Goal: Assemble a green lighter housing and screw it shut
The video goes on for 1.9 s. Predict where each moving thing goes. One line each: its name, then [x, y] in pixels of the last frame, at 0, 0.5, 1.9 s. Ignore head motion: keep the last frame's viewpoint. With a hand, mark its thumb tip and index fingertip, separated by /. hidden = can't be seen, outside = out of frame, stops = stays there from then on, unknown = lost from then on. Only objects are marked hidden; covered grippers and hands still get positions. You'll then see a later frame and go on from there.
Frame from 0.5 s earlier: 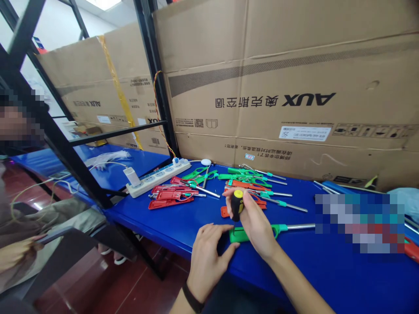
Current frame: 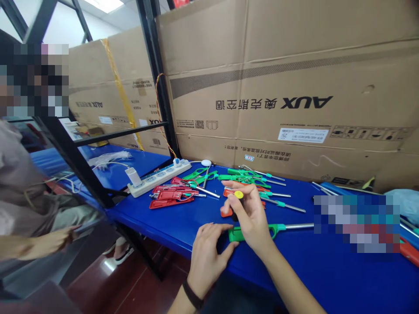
green utility lighter with metal nozzle: [273, 229] [272, 227] [267, 222]
right hand: [232, 196]/[236, 197] [235, 192]/[235, 195] [235, 192]/[226, 195]

